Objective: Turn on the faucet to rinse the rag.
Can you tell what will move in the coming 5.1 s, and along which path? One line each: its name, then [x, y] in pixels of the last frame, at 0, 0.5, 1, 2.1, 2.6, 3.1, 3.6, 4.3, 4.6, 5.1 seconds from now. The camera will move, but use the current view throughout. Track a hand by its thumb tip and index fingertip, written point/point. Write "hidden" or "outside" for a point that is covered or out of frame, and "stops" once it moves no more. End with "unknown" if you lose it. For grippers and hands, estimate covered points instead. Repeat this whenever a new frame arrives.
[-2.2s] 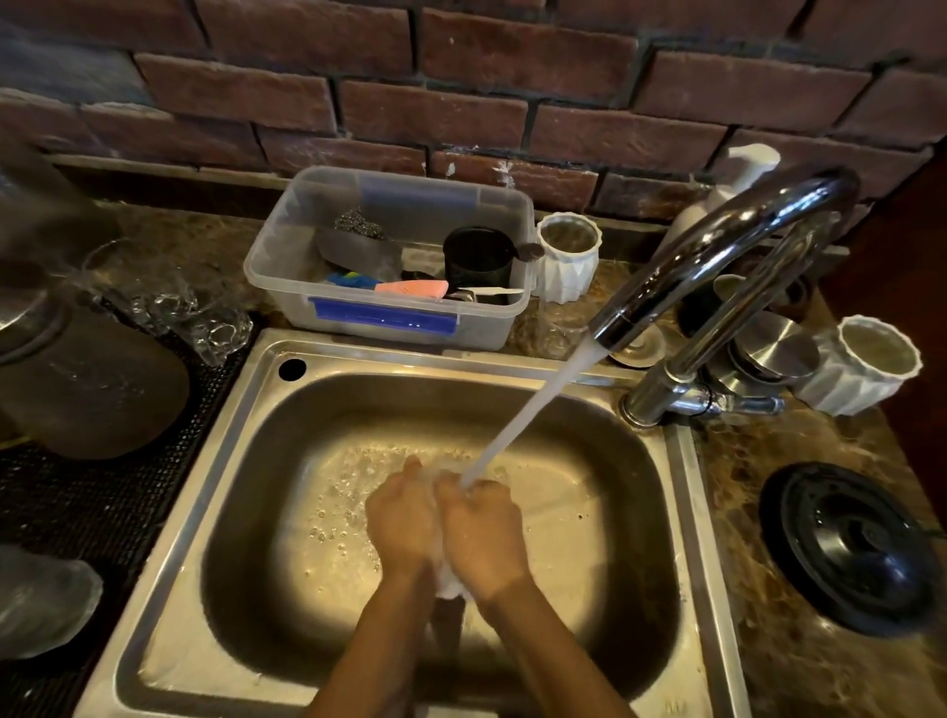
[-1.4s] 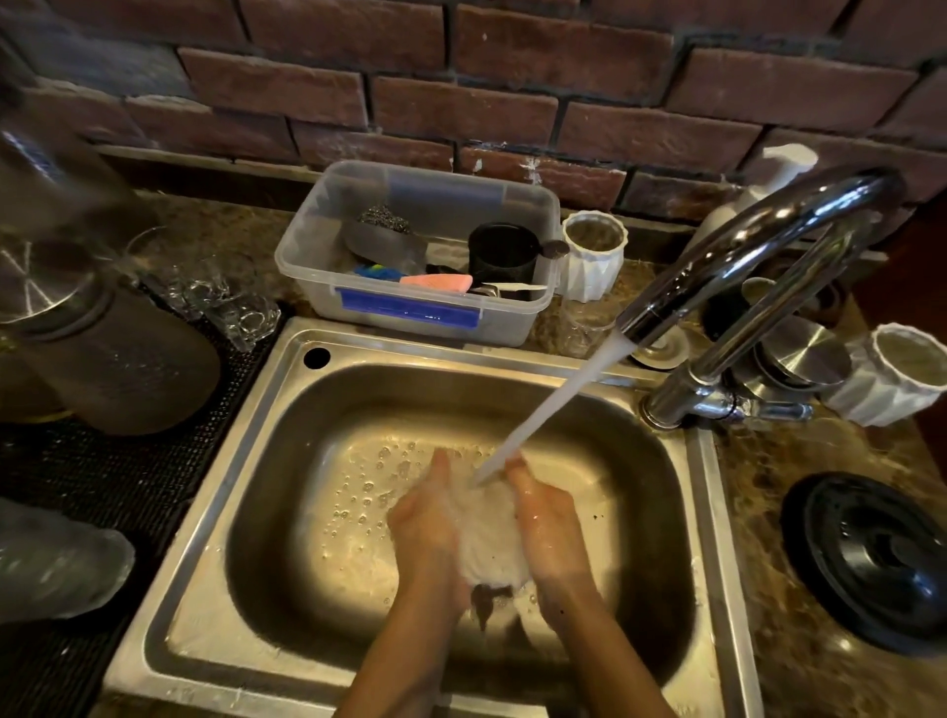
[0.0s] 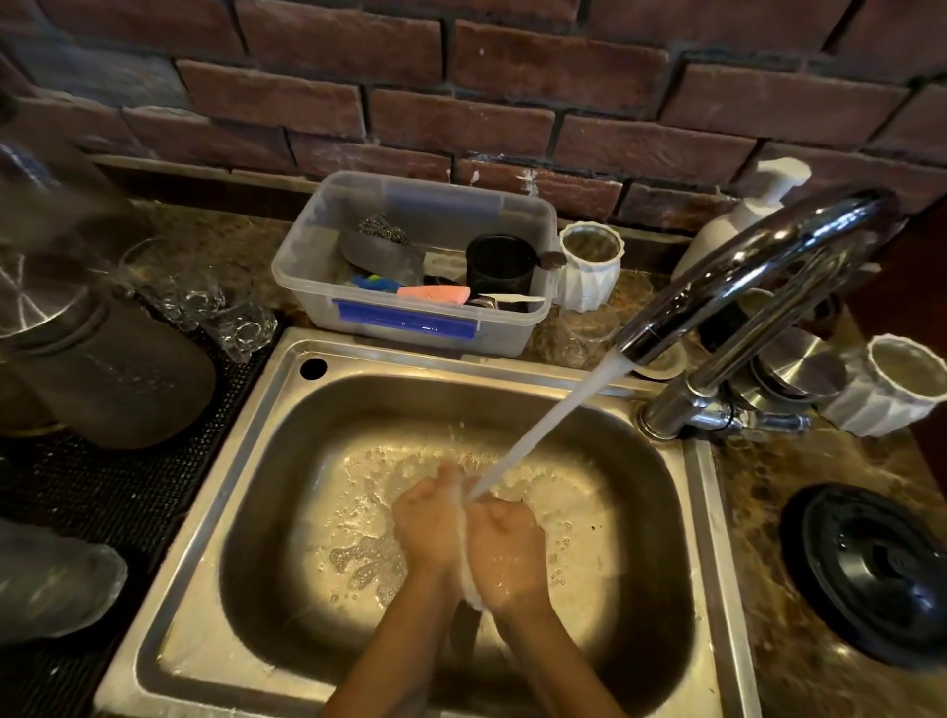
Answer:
white rag: [466, 548] [470, 495] [470, 543] [484, 534] [493, 561] [459, 505] [450, 505] [476, 533] [476, 531] [469, 538]
left hand: [453, 458]/[477, 486] [466, 466]/[490, 491] [449, 468]/[446, 474] [470, 495]/[492, 498] [485, 493]/[486, 506] [437, 467]/[478, 495] [435, 465]/[464, 484] [465, 474]/[484, 486] [451, 460]/[477, 488] [473, 474]/[493, 488]
right hand: [463, 488]/[443, 526] [492, 472]/[469, 513] [469, 482]/[448, 516] [497, 449]/[485, 475] [499, 479]/[484, 498] [468, 478]/[459, 517] [451, 476]/[443, 507] [472, 471]/[462, 486] [505, 474]/[488, 487] [469, 488]/[458, 521]

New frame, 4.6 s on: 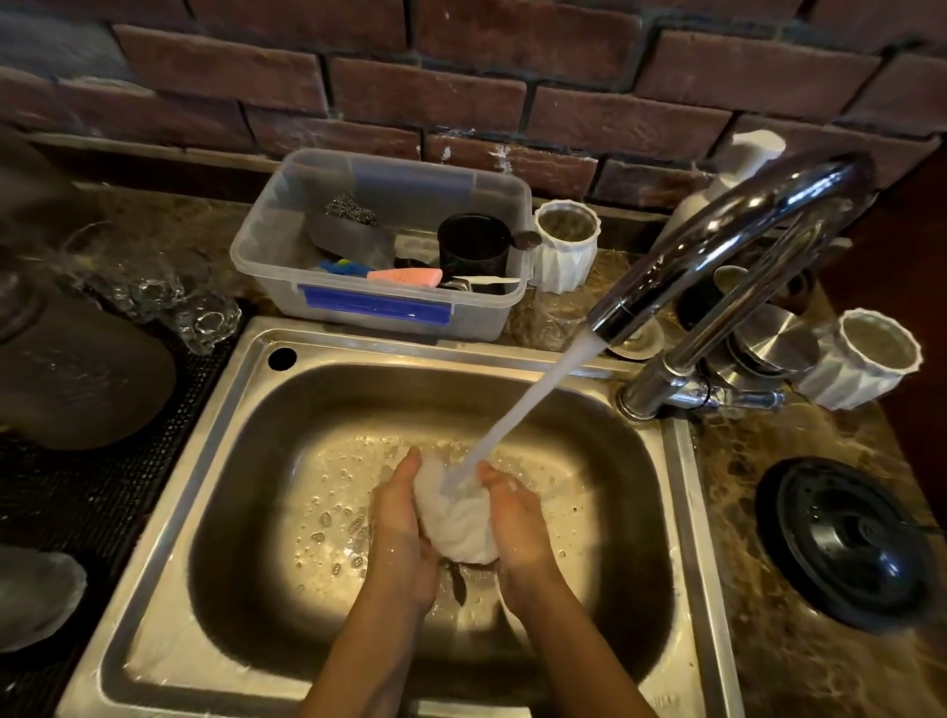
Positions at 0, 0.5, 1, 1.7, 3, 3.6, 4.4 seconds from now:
white rag: [456, 518] [448, 526] [419, 527] [462, 538] [446, 513] [462, 524] [433, 518]
left hand: [428, 448]/[457, 475] [451, 461]/[471, 475] [417, 485]/[438, 488] [452, 470]/[479, 485] [430, 469]/[439, 467] [432, 448]/[460, 474] [410, 458]/[423, 454]
right hand: [484, 460]/[467, 473] [447, 475]/[437, 510] [417, 474]/[404, 519] [472, 459]/[449, 481] [452, 491]/[461, 458] [479, 457]/[462, 492] [434, 461]/[429, 497]

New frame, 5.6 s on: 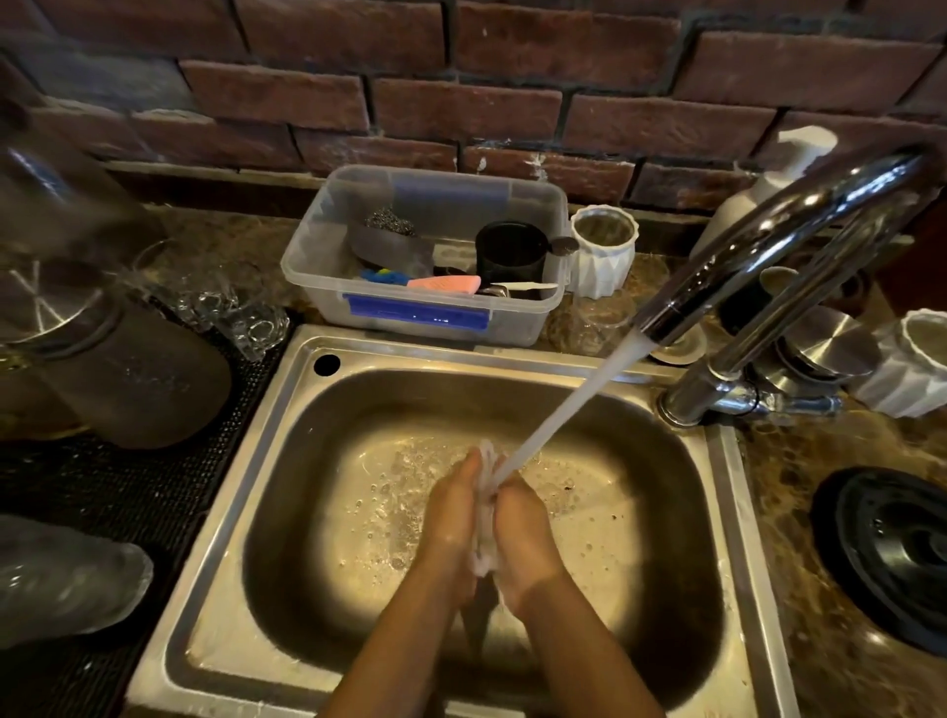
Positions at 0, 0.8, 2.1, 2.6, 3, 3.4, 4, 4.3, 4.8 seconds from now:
white rag: [484, 515] [476, 510] [492, 525] [495, 548] [474, 550] [486, 505] [479, 523] [490, 517] [498, 524]
left hand: [440, 461]/[457, 461] [457, 434]/[477, 460] [478, 439]/[501, 479] [467, 449]/[495, 484] [476, 448]/[494, 478] [440, 433]/[470, 456] [452, 475]/[490, 496] [488, 454]/[496, 471] [473, 458]/[507, 479]
right hand: [488, 462]/[469, 458] [496, 455]/[483, 466] [500, 464]/[504, 463] [482, 449]/[473, 486] [473, 455]/[461, 490] [466, 460]/[459, 460] [498, 474]/[483, 470] [489, 469]/[465, 474] [483, 491]/[480, 476]

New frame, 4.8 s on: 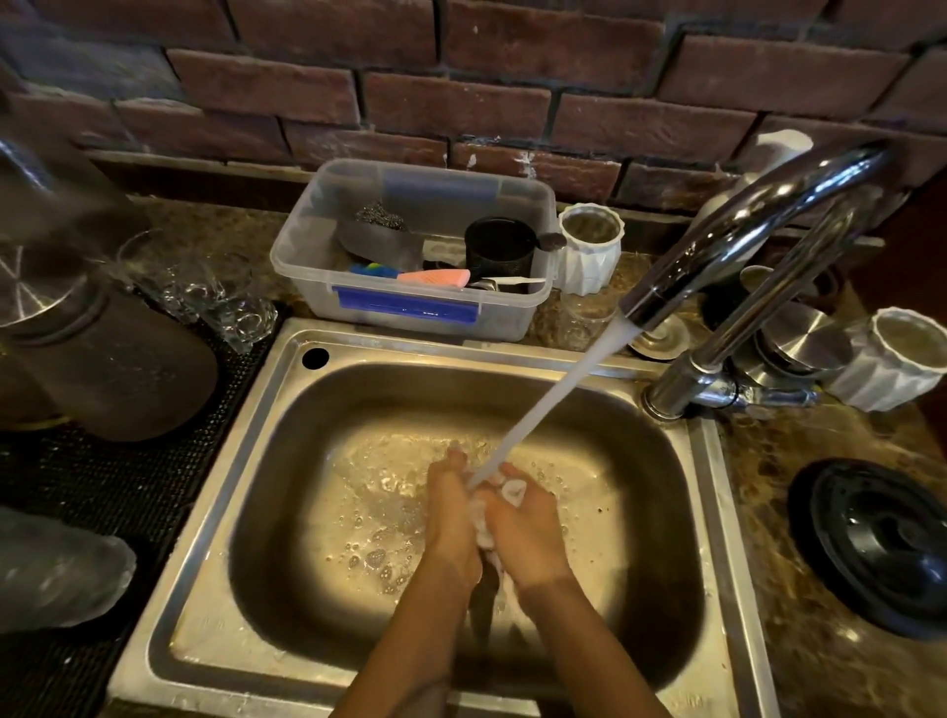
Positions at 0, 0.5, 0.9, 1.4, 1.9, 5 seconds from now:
white rag: [485, 515] [479, 507] [452, 502] [436, 492] [448, 499] [482, 521]
left hand: [461, 450]/[495, 471] [459, 444]/[475, 473] [453, 457]/[484, 462] [417, 435]/[438, 465] [443, 465]/[459, 465] [466, 447]/[479, 469]
right hand: [471, 482]/[468, 467] [491, 463]/[485, 483] [457, 460]/[458, 485] [440, 433]/[441, 460] [471, 444]/[469, 451] [487, 464]/[476, 471]

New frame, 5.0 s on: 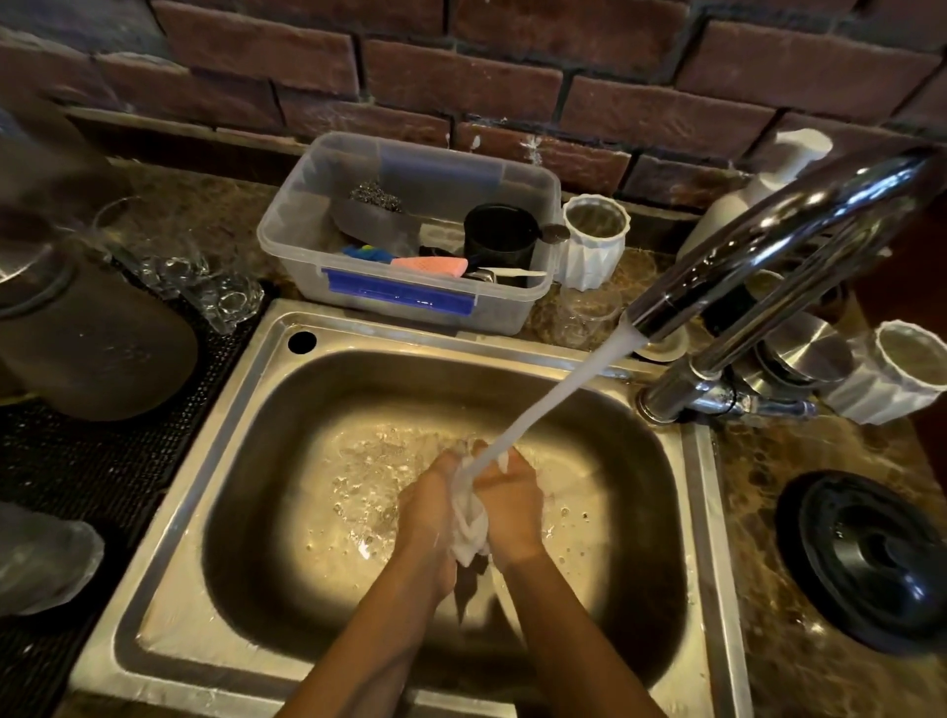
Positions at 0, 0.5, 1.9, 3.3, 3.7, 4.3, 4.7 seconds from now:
white rag: [468, 518] [461, 515] [461, 488] [446, 524] [446, 524] [456, 502] [464, 497]
left hand: [455, 442]/[467, 464] [449, 442]/[466, 467] [451, 456]/[473, 478] [430, 449]/[456, 481] [434, 449]/[448, 483] [452, 433]/[456, 449] [423, 446]/[446, 466]
right hand: [476, 460]/[464, 466] [461, 457]/[447, 457] [435, 455]/[440, 473] [459, 450]/[445, 495] [449, 470]/[432, 502] [442, 438]/[443, 437] [435, 449]/[429, 485]

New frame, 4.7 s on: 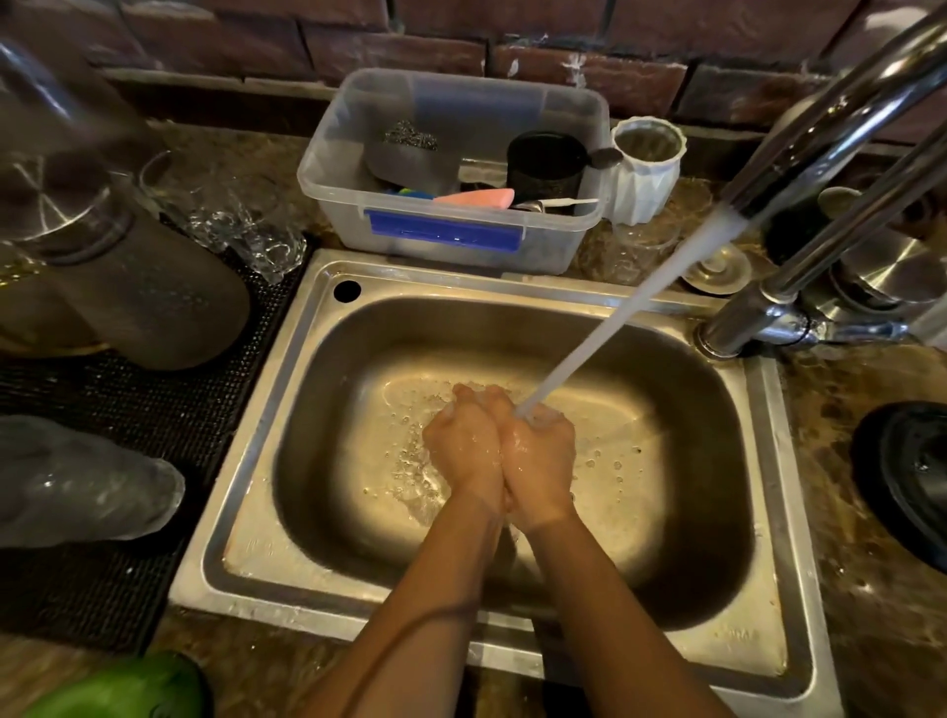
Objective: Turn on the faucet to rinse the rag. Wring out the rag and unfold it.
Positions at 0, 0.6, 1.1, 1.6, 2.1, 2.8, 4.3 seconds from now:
white rag: [518, 436] [529, 428] [512, 424] [534, 434] [536, 425] [561, 388] [555, 443]
chrome faucet lever: [866, 332] [866, 332] [866, 332] [866, 332] [872, 323] [904, 316] [904, 316]
left hand: [473, 388]/[498, 406] [501, 385]/[519, 402] [504, 394]/[523, 409] [504, 381]/[543, 394] [512, 360]/[528, 363] [524, 340]/[537, 361] [534, 370]/[552, 395]
right hand: [487, 389]/[482, 424] [496, 400]/[494, 408] [516, 387]/[505, 416] [761, 362]/[841, 328] [828, 333]/[910, 293] [560, 337]/[529, 356] [528, 302]/[529, 337]

